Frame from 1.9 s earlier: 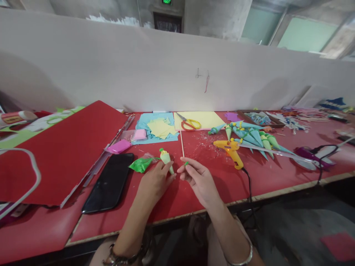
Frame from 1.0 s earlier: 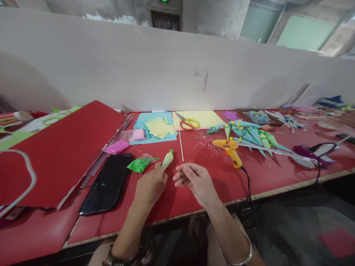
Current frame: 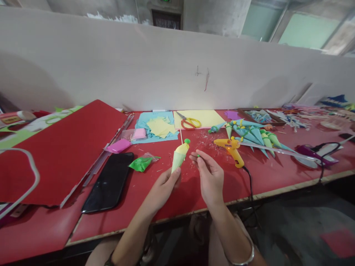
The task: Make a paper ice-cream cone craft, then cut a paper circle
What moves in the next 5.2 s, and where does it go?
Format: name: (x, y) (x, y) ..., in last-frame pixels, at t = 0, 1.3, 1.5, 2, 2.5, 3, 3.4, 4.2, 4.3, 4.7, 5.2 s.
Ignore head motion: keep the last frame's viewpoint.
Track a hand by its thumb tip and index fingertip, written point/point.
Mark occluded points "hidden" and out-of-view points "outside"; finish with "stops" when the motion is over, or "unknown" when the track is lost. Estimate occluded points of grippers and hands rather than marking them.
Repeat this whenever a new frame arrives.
light green paper ice-cream cone with yellow top: (179, 156) (190, 160) (190, 160) (191, 161) (183, 163) (147, 159) (168, 164) (167, 166) (166, 166) (163, 160) (165, 155)
plastic bag of green clay: (141, 163) (141, 163) (141, 163) (141, 163) (141, 163) (144, 166) (169, 170) (170, 172) (170, 172) (161, 168) (170, 166)
left hand: (182, 168)/(177, 184) (192, 172)/(186, 192) (192, 172)/(185, 191) (192, 175)/(185, 194) (184, 171)/(185, 169) (151, 163)/(140, 162) (172, 171)/(169, 161) (173, 175)/(172, 164) (173, 175)/(172, 164) (167, 168)/(162, 162) (172, 163)/(173, 164)
right hand: (199, 158)/(196, 153) (198, 162)/(195, 160) (198, 163)/(195, 161) (195, 162)/(197, 151) (184, 169)/(189, 151) (177, 174)/(178, 156) (184, 167)/(183, 155) (184, 167)/(180, 165) (186, 166)/(181, 165) (197, 158)/(195, 155) (191, 161)/(189, 158)

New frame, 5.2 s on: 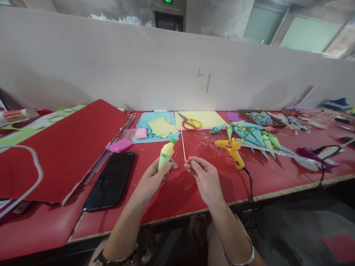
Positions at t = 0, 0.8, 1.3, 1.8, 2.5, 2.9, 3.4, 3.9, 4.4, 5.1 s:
light green paper ice-cream cone with yellow top: (166, 154) (169, 155) (170, 155) (171, 154) (175, 156) (177, 158) (179, 158) (186, 161) stops
plastic bag of green clay: (171, 166) (162, 168) stops
left hand: (173, 163)/(173, 164) (177, 163)/(173, 172) (178, 164)/(172, 172) (177, 161)/(179, 169) (177, 160)/(183, 169) (180, 161)/(184, 172) (181, 164)/(186, 174) (190, 168)/(191, 180) (189, 167)/(190, 180) (189, 170)/(195, 172)

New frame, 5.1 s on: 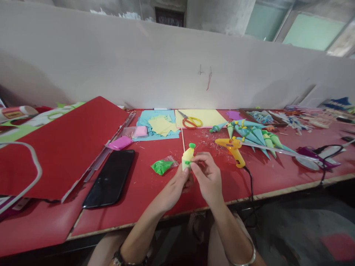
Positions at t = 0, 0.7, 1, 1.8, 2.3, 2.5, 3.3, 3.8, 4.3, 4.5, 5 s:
light green paper ice-cream cone with yellow top: (187, 159) (159, 153) (166, 157) (171, 162) (178, 174) (178, 170) (184, 177) (176, 164) (170, 154) (175, 155) (172, 157)
plastic bag of green clay: (163, 166) (166, 165) (166, 167) (175, 171) (177, 181) (177, 177) (181, 184) (175, 169) hidden hidden hidden
small green clay bit: hidden hidden hidden hidden hidden hidden hidden (205, 154) (182, 168) hidden hidden
left hand: (189, 168)/(195, 170) (161, 162)/(157, 163) (168, 170)/(162, 167) (174, 170)/(172, 162) (173, 174)/(170, 169) (174, 174)/(178, 161) (171, 179)/(187, 158) (172, 171)/(176, 168) (180, 164)/(178, 168) (186, 166)/(185, 168) (184, 164)/(183, 169)
right hand: (193, 163)/(192, 162) (192, 161)/(189, 162) (189, 164)/(186, 164) (183, 168)/(181, 166) (185, 166)/(186, 165) (185, 166)/(185, 165) (183, 178)/(179, 173) (203, 156)/(201, 156) (185, 168)/(183, 167) (185, 169)/(179, 166) (184, 169)/(180, 166)

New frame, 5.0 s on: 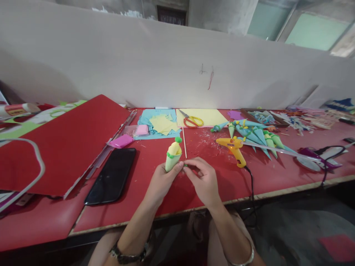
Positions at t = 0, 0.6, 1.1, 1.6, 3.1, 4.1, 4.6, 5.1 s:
light green paper ice-cream cone with yellow top: (173, 155) (171, 153) (173, 154) (185, 160) (187, 161) stops
left hand: (185, 163)/(184, 168) (183, 161)/(186, 166) (187, 160)/(182, 173) (199, 168)/(194, 178) (200, 167)/(195, 177) (201, 168)/(198, 179) stops
right hand: (185, 167)/(181, 164) (194, 161)/(191, 160) (197, 160)/(194, 161) (199, 161)/(196, 160) (200, 161)/(199, 158) (204, 155)/(201, 157) (207, 154)/(204, 155) (204, 155)/(204, 156)

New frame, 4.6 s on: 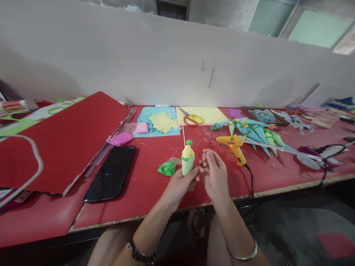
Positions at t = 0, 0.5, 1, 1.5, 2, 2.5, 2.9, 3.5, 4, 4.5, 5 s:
light green paper ice-cream cone with yellow top: (187, 159) (187, 159) (186, 159) (186, 159) (187, 159) (187, 159) (188, 159) (189, 159) (189, 159) (186, 159) (178, 157)
small green clay bit: hidden hidden hidden (203, 152) (205, 154) (195, 157) (188, 160) hidden hidden hidden hidden
left hand: (200, 167)/(199, 177) (201, 166)/(198, 177) (200, 166)/(198, 176) (200, 167)/(197, 176) (199, 166)/(198, 175) (201, 167)/(196, 177) (200, 168)/(195, 179) (201, 167)/(195, 181) (202, 170)/(196, 180) (196, 168)/(191, 177) (192, 165)/(193, 168)
right hand: (207, 152)/(204, 153) (204, 153)/(204, 154) (203, 154)/(203, 152) (205, 153)/(203, 151) (207, 152)/(204, 152) (203, 155)/(200, 154) (192, 163)/(187, 160) (193, 161)/(192, 160) (194, 160)/(193, 158) (192, 162)/(190, 160) (196, 162)/(194, 154)

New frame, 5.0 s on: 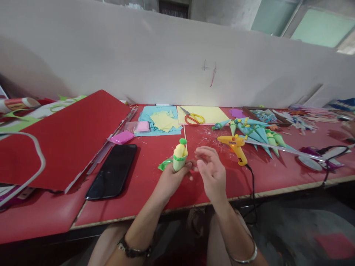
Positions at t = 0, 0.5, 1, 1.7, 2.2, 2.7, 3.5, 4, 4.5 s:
light green paper ice-cream cone with yellow top: (180, 156) (170, 152) (163, 148) (158, 147) (166, 152) (182, 162) (185, 164) stops
plastic bag of green clay: (165, 165) (169, 165) (172, 166) (166, 165) stops
left hand: (193, 164)/(195, 167) (185, 160)/(188, 155) (176, 154)/(173, 160) (151, 145)/(162, 167) (158, 149)/(169, 170) (177, 159)/(186, 178) (179, 161)/(186, 181) (179, 160)/(186, 178) (180, 162)/(188, 177)
right hand: (198, 161)/(195, 153) (186, 165)/(180, 159) (190, 161)/(188, 158) (191, 162)/(186, 163) (192, 162)/(188, 160) (195, 161)/(193, 161) (194, 163)/(192, 162) (194, 163)/(189, 163) (191, 164)/(190, 155)

